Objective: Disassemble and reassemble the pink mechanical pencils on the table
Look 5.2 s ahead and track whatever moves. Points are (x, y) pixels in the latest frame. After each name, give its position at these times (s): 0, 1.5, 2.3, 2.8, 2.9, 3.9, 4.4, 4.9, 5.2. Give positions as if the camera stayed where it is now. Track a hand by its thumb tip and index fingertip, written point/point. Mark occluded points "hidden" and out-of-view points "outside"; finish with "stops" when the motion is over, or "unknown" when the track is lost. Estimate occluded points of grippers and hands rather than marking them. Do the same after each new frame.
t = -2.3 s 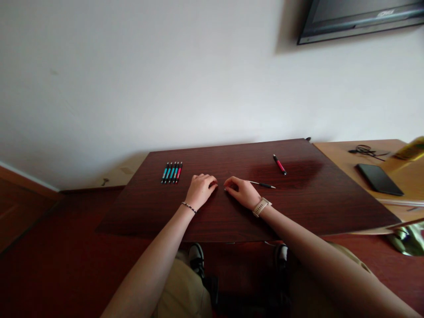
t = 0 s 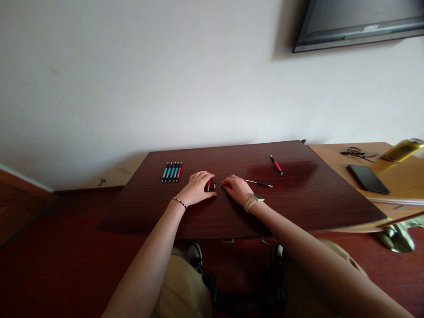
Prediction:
thin white lead tube: (251, 181) (251, 181) (251, 181) (251, 181) (251, 181) (251, 181) (250, 181) (250, 181) (242, 182)
black pencil grip: (262, 185) (262, 185) (262, 185) (262, 185) (262, 185) (260, 184) (259, 183) (260, 183) (252, 184)
left hand: (215, 193)/(217, 178) (213, 195)/(213, 180) (213, 195)/(214, 180) (214, 195)/(214, 178) (214, 195)/(214, 178) (201, 186)/(206, 182) (205, 186)/(210, 183) (200, 182)/(208, 178) (220, 186)/(222, 185)
right hand: (226, 187)/(222, 187) (221, 188)/(215, 181) (222, 187)/(216, 179) (221, 187)/(217, 179) (221, 188)/(216, 179) (254, 179)/(251, 170) (263, 184)/(260, 177) (264, 183)/(261, 182) (256, 184)/(253, 183)

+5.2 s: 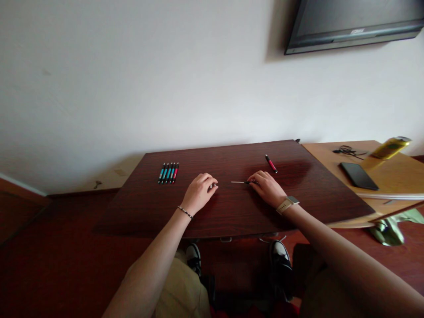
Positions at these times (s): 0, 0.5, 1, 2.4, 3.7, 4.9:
thin white lead tube: (238, 182) (232, 184) (232, 183) (225, 183) (224, 184) (219, 183)
black pencil grip: (247, 183) (244, 184) (248, 181) (261, 180) stops
left hand: (216, 186)/(218, 185) (225, 186)/(225, 188) (221, 183)/(222, 186) (213, 185)/(214, 189) (221, 199)/(223, 201) (221, 199)/(225, 200)
right hand: (251, 183)/(249, 183) (245, 184)/(243, 184) (252, 182)/(249, 181) (241, 188)/(236, 181) (225, 194)/(219, 183) (232, 186)/(227, 188)

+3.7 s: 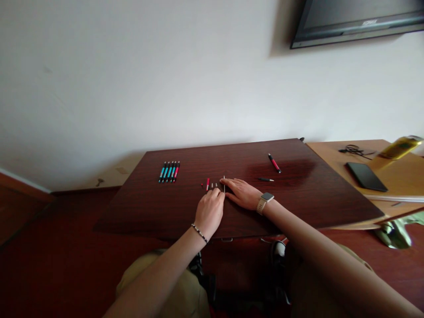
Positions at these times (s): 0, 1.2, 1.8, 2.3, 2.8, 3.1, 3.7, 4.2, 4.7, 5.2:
black pencil grip: (263, 179) (263, 179) (263, 179) (263, 179) (263, 179) (263, 179) (263, 179) (260, 180) (257, 181) (246, 187)
metal pencil tip cone: (272, 180) (272, 180) (272, 180) (272, 180) (272, 180) (272, 180) (272, 180) (266, 182) (260, 183) (253, 186)
left hand: (222, 199)/(224, 201) (222, 199)/(226, 200) (221, 200)/(226, 199) (221, 200)/(226, 200) (221, 200)/(227, 199) (221, 199)/(227, 199) (222, 200)/(228, 199) (229, 198)/(230, 201) (235, 194)/(236, 196) (240, 190)/(242, 190)
right hand: (226, 194)/(220, 182) (233, 185)/(228, 188) (232, 187)/(229, 179) (226, 186)/(222, 175) (225, 187)/(221, 176) (225, 187)/(221, 177) (225, 186)/(221, 176) (258, 177)/(251, 170) (261, 182)/(259, 181) (252, 185)/(252, 185)

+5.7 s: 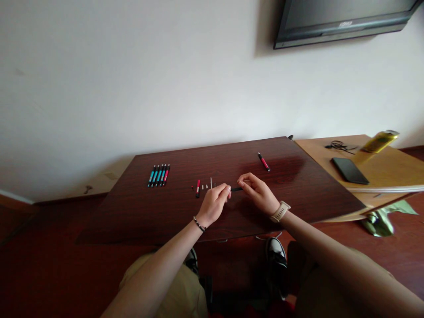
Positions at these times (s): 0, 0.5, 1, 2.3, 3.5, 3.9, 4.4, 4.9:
black pencil grip: (235, 188) (235, 189) (223, 182) (225, 187) (218, 186) stops
metal pencil tip cone: (240, 186) (241, 184) (242, 182) hidden hidden (225, 181) stops
left hand: (230, 186)/(229, 199) (232, 186)/(232, 197) (220, 178)/(222, 195) (225, 192)/(226, 195) (249, 224)/(247, 225) stops
right hand: (241, 184)/(239, 183) (239, 185)/(237, 182) (245, 184)/(241, 182) (225, 197)/(225, 185) (222, 190)/(219, 179) (230, 184)/(225, 176) (235, 180)/(230, 176) (225, 178)/(214, 172)

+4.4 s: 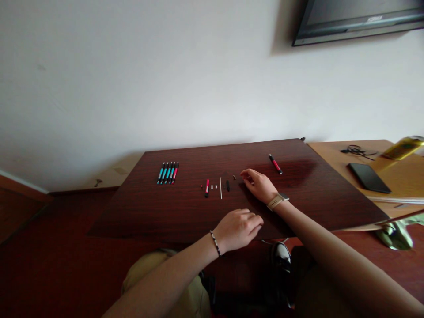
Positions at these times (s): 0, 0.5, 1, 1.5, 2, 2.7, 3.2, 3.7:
right hand: (246, 180)/(241, 176) (235, 177)/(224, 171) (239, 179)/(233, 176) (239, 183)/(233, 177) (234, 186)/(228, 178) (231, 188)/(226, 175) (229, 190)/(226, 173) (228, 191)/(226, 174)

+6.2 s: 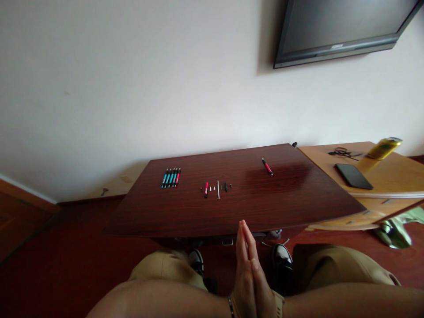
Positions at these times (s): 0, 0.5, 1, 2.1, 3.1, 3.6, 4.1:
metal pencil tip cone: (231, 185) (231, 185) (231, 185) hidden hidden (241, 183) (242, 184)

